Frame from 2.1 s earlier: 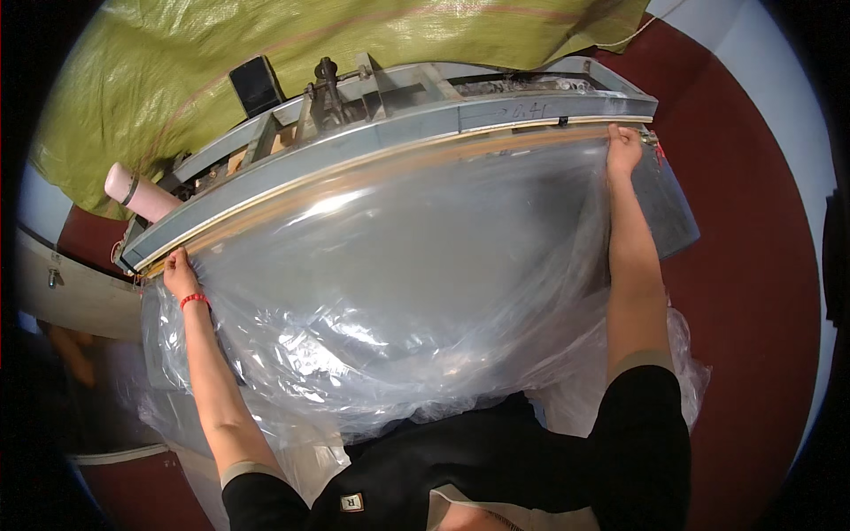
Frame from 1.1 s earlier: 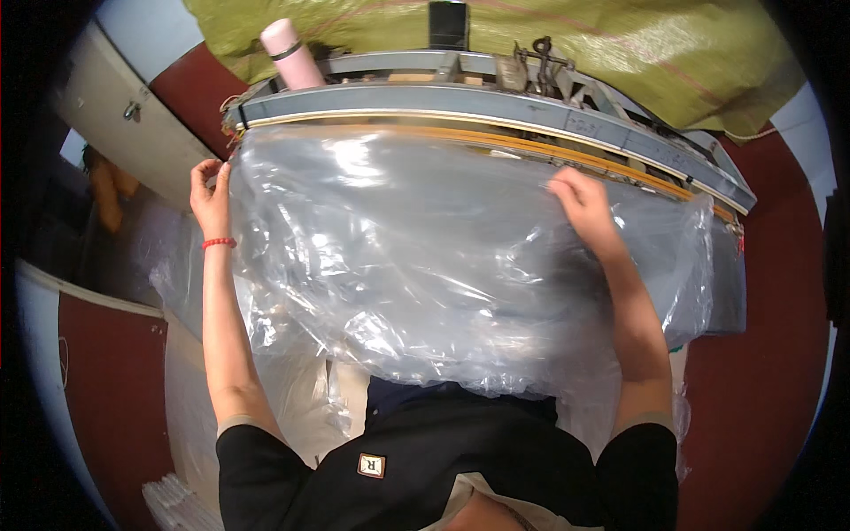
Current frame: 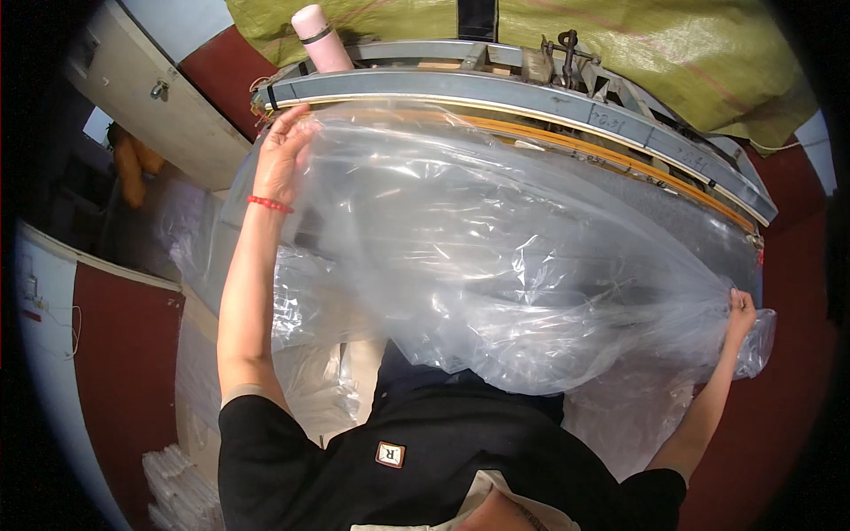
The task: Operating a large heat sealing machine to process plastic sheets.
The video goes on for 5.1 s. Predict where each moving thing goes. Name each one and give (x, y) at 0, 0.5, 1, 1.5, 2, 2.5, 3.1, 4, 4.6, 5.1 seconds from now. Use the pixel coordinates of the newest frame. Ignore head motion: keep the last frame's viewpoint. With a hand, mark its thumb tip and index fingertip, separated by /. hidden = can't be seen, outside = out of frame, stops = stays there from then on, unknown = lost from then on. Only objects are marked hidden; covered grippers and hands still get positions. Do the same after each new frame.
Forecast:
large clear plastic sheet: (485, 259) (490, 274) (496, 284) (496, 282) (521, 267) (524, 251) (521, 258) (478, 306) (432, 251) (434, 248)
left hand: (309, 129)/(311, 110) (363, 154)/(362, 135) (389, 199)/(379, 163) (380, 168)/(378, 157) (360, 124)/(355, 128) (328, 110)/(328, 116) (333, 170)/(320, 166) (462, 203)/(462, 181) (213, 141)/(202, 139) (272, 160)/(256, 152)
right hand: (736, 291)/(736, 299) (735, 292)/(736, 300) (743, 308)/(742, 314) (742, 307)/(741, 313) (753, 281)/(750, 282) (731, 213)/(734, 220) (740, 243)/(740, 245) (488, 140)/(489, 124) (744, 249)/(743, 251) (760, 292)/(764, 295)

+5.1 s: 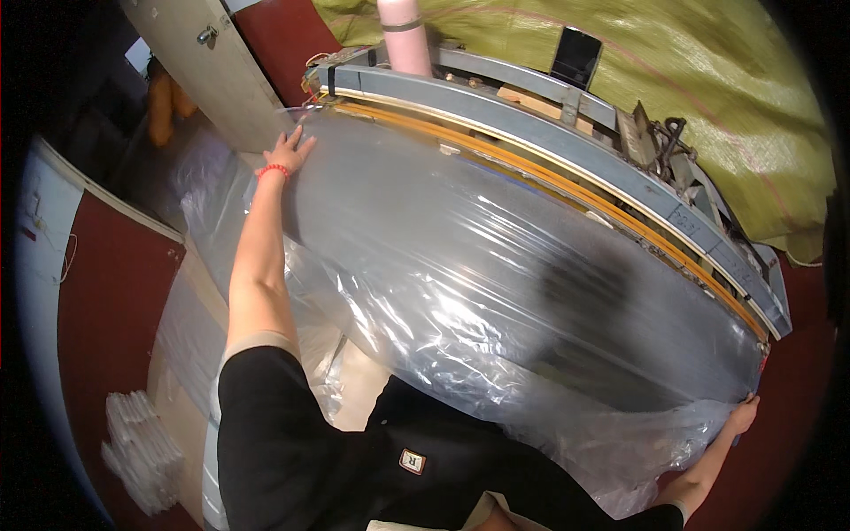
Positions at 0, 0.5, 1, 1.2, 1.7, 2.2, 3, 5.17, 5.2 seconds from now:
large clear plastic sheet: (471, 292) (410, 299) (366, 307) (247, 372) (233, 383) (219, 345) (284, 349) (306, 284) (311, 285)
left hand: (312, 143)/(296, 129) (247, 239)/(249, 236) (173, 297)/(173, 295) (187, 291)/(181, 287) (135, 308)/(130, 301) (109, 292)/(114, 288) (194, 263)/(189, 261) (136, 364)/(120, 346) (156, 365)/(142, 346)
right hand: (752, 393)/(755, 396) (769, 360)/(772, 366) (689, 208)/(689, 202) (373, 255)/(367, 228) (288, 257)/(295, 253) (249, 193)/(258, 186) (266, 262)/(279, 252) (510, 180)/(491, 174) (524, 204)/(512, 198)

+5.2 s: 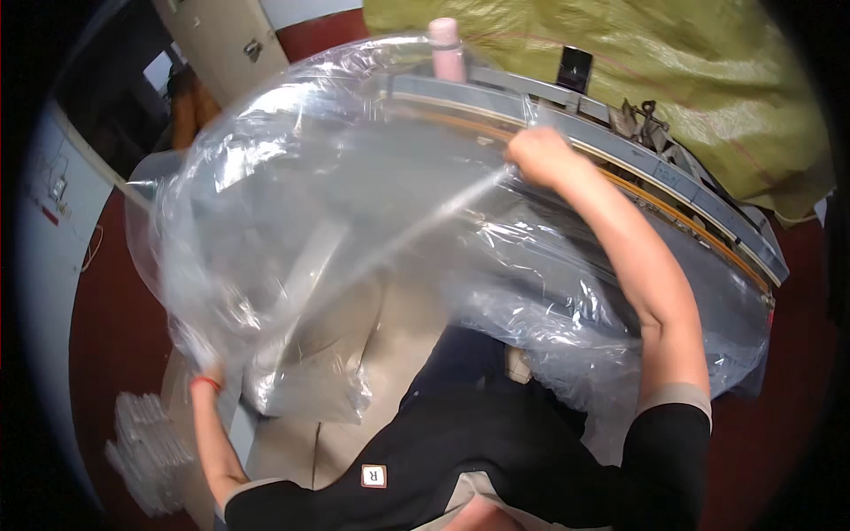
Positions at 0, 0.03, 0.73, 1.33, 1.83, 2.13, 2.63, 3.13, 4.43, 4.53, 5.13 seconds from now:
large clear plastic sheet: (372, 232) (374, 237) (601, 299) (631, 305) (632, 310) (637, 312) (643, 331) (594, 315) (578, 289) (597, 287) (596, 274)
left hand: (172, 337)/(158, 316) (194, 339)/(182, 317) (649, 215)/(643, 213) (649, 212)/(645, 212) (649, 181)/(648, 184) (631, 213)/(629, 213) (608, 259)/(607, 260) (453, 223)/(456, 231) (444, 118)/(444, 118) (436, 99)/(441, 103) (410, 121)/(406, 123)
right hand: (523, 150)/(509, 148) (535, 170)/(525, 167) (652, 276)/(651, 270) (686, 247)/(681, 246) (676, 259)/(672, 262) (712, 265)/(708, 262) (756, 339)/(758, 345) (760, 337)/(762, 340) (781, 322)/(779, 325) (781, 306)/(779, 308) (748, 271)/(750, 278)

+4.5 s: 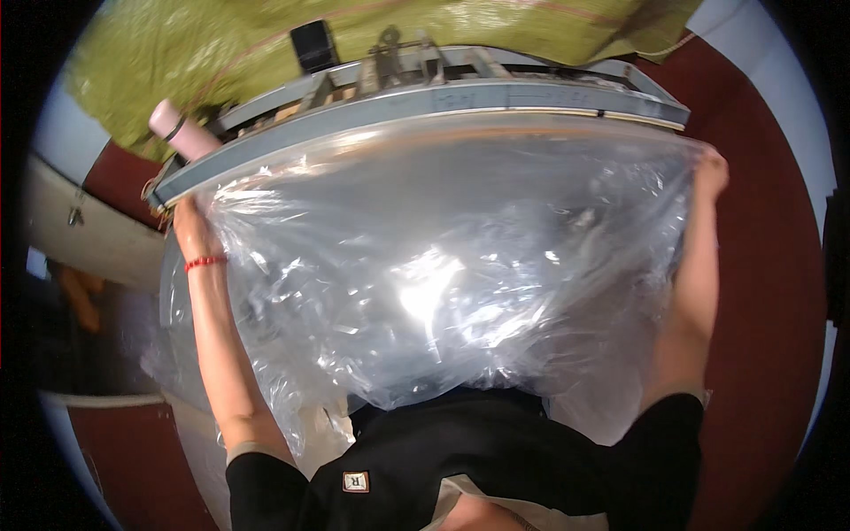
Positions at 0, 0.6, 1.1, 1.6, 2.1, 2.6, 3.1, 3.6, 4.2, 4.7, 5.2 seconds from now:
large clear plastic sheet: (445, 272) (449, 245) (436, 254) (345, 293) (419, 303) (465, 293) (406, 306) (418, 297) (423, 307) (432, 277) (430, 259)
left hand: (193, 184)/(200, 183) (204, 202)/(202, 206) (199, 207)/(200, 207) (165, 248)/(160, 251) (251, 271)/(236, 245) (394, 222)/(379, 217) (229, 250)/(225, 246) (290, 273)/(270, 236) (269, 208)/(262, 191) (214, 194)/(221, 197) (200, 202)/(202, 209)
right hand: (705, 149)/(703, 150) (643, 130)/(651, 135) (651, 132)/(656, 129) (427, 178)/(431, 174) (656, 185)/(658, 187) (650, 186)/(653, 187) (650, 186)/(652, 187) (686, 220)/(686, 222) (704, 259)/(701, 261) (681, 166)/(681, 168) (631, 124)/(639, 132)

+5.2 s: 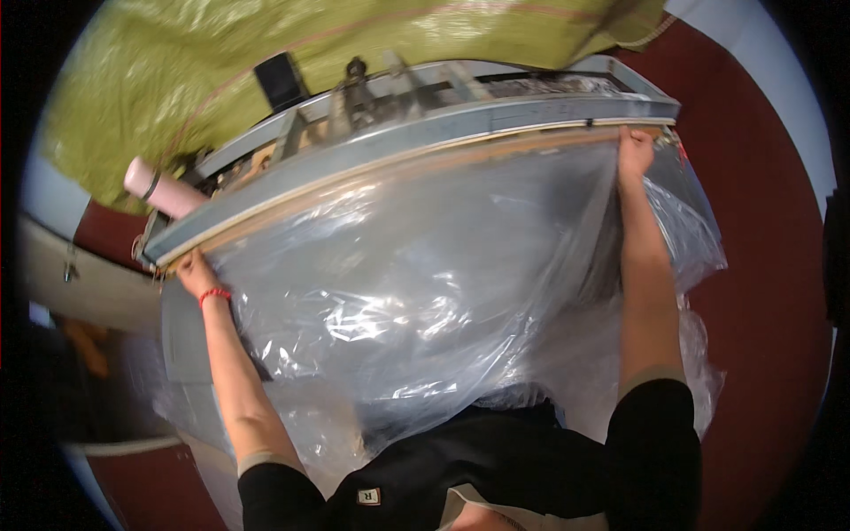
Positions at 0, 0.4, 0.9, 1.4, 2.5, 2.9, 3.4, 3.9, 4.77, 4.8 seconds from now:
large clear plastic sheet: (432, 292) (445, 291) (472, 295) (490, 366) (401, 406) (429, 378) (298, 394) (286, 448) (402, 355) (401, 357)
left hand: (195, 249)/(197, 256) (187, 249)/(192, 252) (265, 367)/(258, 353) (341, 409)/(345, 404) (317, 278)/(302, 269) (350, 469)/(365, 461) (189, 415)/(185, 396) (139, 477)/(138, 475) (200, 370)/(190, 353) (207, 378)/(196, 360)
right hand: (621, 127)/(630, 134) (639, 126)/(642, 129) (700, 259)/(696, 255) (668, 148)/(652, 141) (350, 277)/(347, 269) (650, 174)/(648, 165) (719, 223)/(719, 223) (691, 169)/(688, 169) (702, 188)/(703, 188) (704, 189)/(705, 189)

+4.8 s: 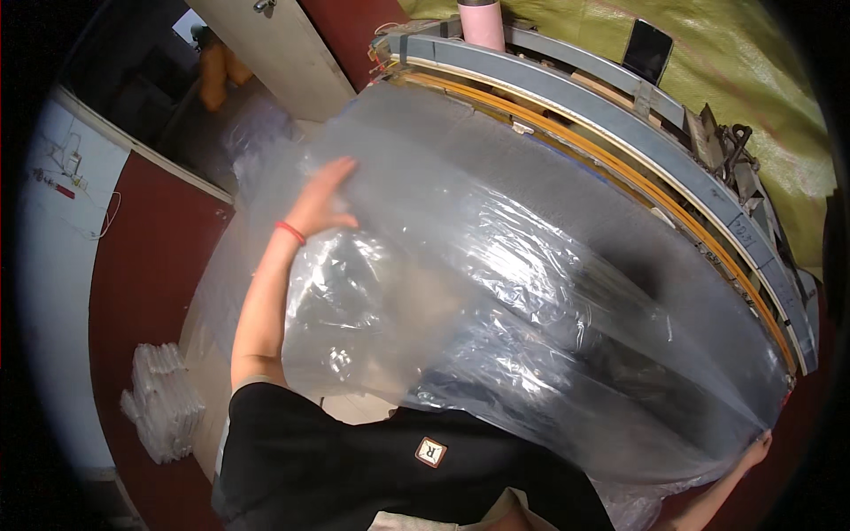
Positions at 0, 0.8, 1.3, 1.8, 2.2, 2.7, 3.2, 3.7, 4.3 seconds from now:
large clear plastic sheet: (485, 319) (478, 267) (604, 323) (618, 377) (627, 365) (631, 395) (573, 375) (537, 304) (584, 333)
left hand: (352, 195)/(357, 171) (358, 112)/(343, 90) (388, 94)/(390, 89) (670, 324)/(662, 322) (654, 496)/(656, 493) (580, 525)/(587, 530) (307, 264)/(348, 215) (523, 260)/(551, 214) (525, 158)/(520, 149)
right hand: (768, 431)/(768, 431) (769, 422)/(769, 425) (770, 426)/(770, 428) (767, 418)/(763, 419) (771, 407)/(765, 408) (773, 404)/(767, 407) (773, 416)/(768, 417) (773, 413)/(767, 414) (770, 459)/(765, 456)

